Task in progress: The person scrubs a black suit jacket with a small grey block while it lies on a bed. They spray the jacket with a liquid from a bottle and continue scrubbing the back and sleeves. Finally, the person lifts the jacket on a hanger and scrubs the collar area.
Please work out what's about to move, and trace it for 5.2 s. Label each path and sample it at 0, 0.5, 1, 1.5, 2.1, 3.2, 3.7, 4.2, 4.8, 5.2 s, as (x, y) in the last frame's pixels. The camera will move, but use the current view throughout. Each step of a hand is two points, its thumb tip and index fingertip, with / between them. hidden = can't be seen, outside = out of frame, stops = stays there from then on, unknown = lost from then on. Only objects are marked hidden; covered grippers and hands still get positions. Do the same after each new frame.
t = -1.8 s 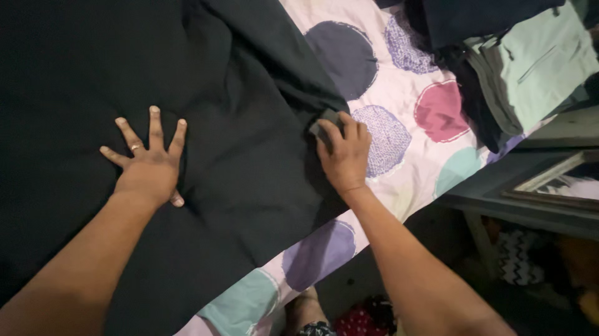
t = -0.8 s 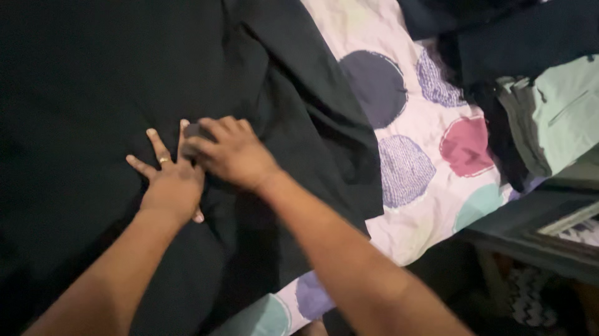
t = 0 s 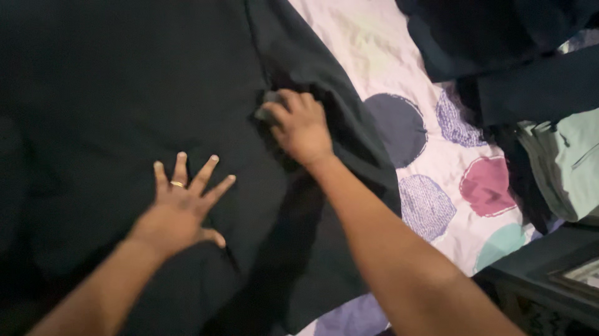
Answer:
small grey block: (270, 105) (160, 124) (132, 55) outside (161, 18) (98, 195) (66, 196) (87, 224) (112, 281) (234, 224)
left hand: (219, 239)/(227, 174) (156, 162)/(137, 73) (155, 161)/(136, 79) (158, 159)/(139, 73) (154, 155)/(140, 66) outside outside outside outside outside
right hand: (273, 127)/(264, 110) (179, 141)/(160, 126) (153, 85)/(133, 59) (165, 18)/outside (174, 51)/(162, 18) (108, 222)/(88, 186) (77, 221)/(54, 182) (102, 255)/(71, 213) (118, 315)/(92, 266) (215, 256)/(227, 200)

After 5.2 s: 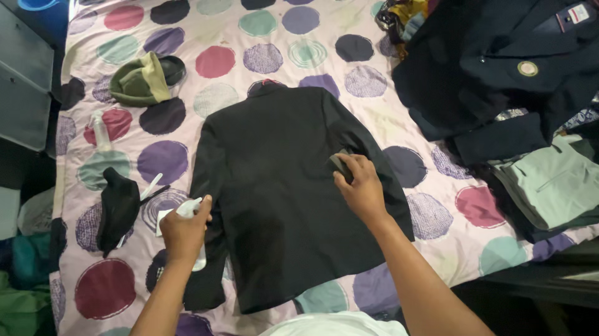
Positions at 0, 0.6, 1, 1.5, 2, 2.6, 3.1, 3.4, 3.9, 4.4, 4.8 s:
small grey block: (342, 164) (331, 166) (339, 169) (341, 172) (346, 172) (377, 171) (352, 163) (320, 165) (296, 204) (274, 200) (253, 196)
clear spray bottle with white trigger: (194, 235) (153, 237) (202, 265) (174, 269) (195, 289) (251, 186) (155, 237) (151, 249) (148, 239) (176, 236) (176, 236)
left hand: (210, 198)/(208, 211) (162, 196)/(150, 201) (234, 239)/(228, 245) (194, 240)/(193, 242) (227, 275)/(223, 278) (266, 150)/(267, 157) (168, 201)/(166, 202) (163, 210)/(158, 209) (159, 227)/(148, 220) (209, 199)/(199, 175) (246, 164)/(240, 147)
right hand: (336, 176)/(340, 157) (326, 177)/(329, 158) (334, 179)/(338, 161) (336, 182)/(340, 164) (341, 182)/(344, 164) (370, 180)/(375, 162) (347, 172)/(351, 154) (316, 176)/(318, 158) (294, 215)/(294, 199) (273, 213)/(271, 195) (260, 207)/(248, 197)

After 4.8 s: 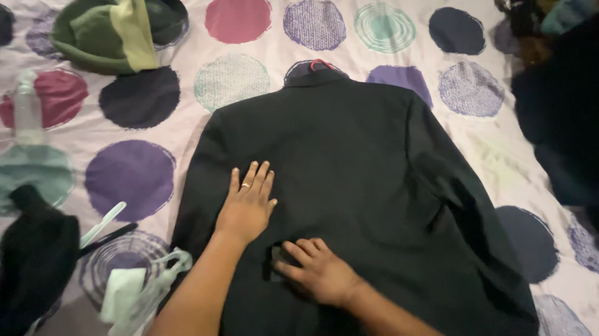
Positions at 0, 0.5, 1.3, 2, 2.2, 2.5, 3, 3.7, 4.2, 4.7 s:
small grey block: (283, 262) (300, 147) (283, 164) (284, 144) (312, 298) (273, 168) (308, 250) outside (279, 317) (292, 262)
left hand: (275, 200)/(269, 170) (300, 234)/(294, 202) (269, 164)/(278, 142) (257, 203)/(262, 133) (255, 212)/(264, 145) (249, 202)/(263, 144) (244, 206)/(251, 150) (286, 233)/(287, 198) (252, 263)/(256, 231) (247, 292)/(253, 259)
right hand: (294, 282)/(275, 264) (306, 165)/(299, 141) (285, 182)/(285, 161) (284, 156)/(284, 138) (296, 285)/(291, 262) (275, 190)/(274, 161) (310, 308)/(307, 291) outside outside/(267, 313) (288, 284)/(288, 258)

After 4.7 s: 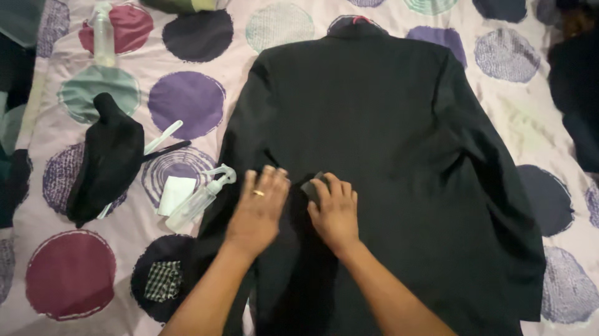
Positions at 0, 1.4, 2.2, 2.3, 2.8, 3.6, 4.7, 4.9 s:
small grey block: (316, 188) (303, 190) (361, 196) (384, 274) (386, 197) (422, 209) (399, 94) (362, 107)
left hand: (273, 208)/(282, 180) (291, 180)/(296, 159) (310, 204)/(324, 166) (314, 208)/(326, 169) (368, 196)/(376, 162) (367, 203)/(380, 169) (365, 159)/(360, 128) (364, 160)/(358, 130)
right hand: (310, 207)/(314, 183) (297, 209)/(299, 185) (359, 217)/(362, 194) (383, 297)/(382, 273) (385, 220)/(386, 195) (422, 230)/(424, 206) (406, 113)/(400, 97) (367, 123)/(358, 109)

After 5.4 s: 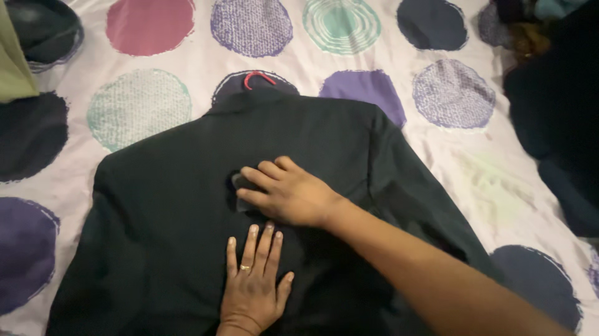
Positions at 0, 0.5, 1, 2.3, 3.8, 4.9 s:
small grey block: (246, 190) (291, 194) (307, 187) (293, 152) (306, 207) (307, 205)
right hand: (266, 203)/(243, 187) (308, 212)/(288, 197) (325, 205)/(315, 188) (304, 174)/(290, 157) (303, 229)/(301, 202) (305, 223)/(302, 200)

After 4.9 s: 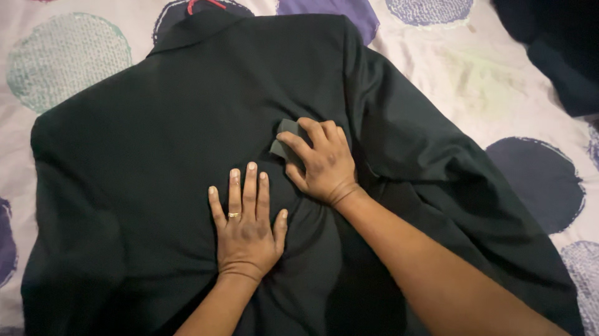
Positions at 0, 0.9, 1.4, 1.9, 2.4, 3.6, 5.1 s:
small grey block: (289, 141) (289, 138) (287, 138) (284, 137) (248, 112) (406, 137) (289, 236)
left hand: (285, 212)/(262, 173) (286, 209)/(263, 172) (283, 210)/(259, 173) (194, 187)/(162, 145) (173, 180)/(134, 130) (174, 174)/(134, 128) (177, 175)/(137, 130)
right hand: (291, 162)/(281, 136) (293, 161)/(282, 133) (291, 160)/(280, 134) (288, 161)/(277, 131) (244, 139)/(242, 108) (391, 151)/(383, 127) (305, 264)/(280, 239)

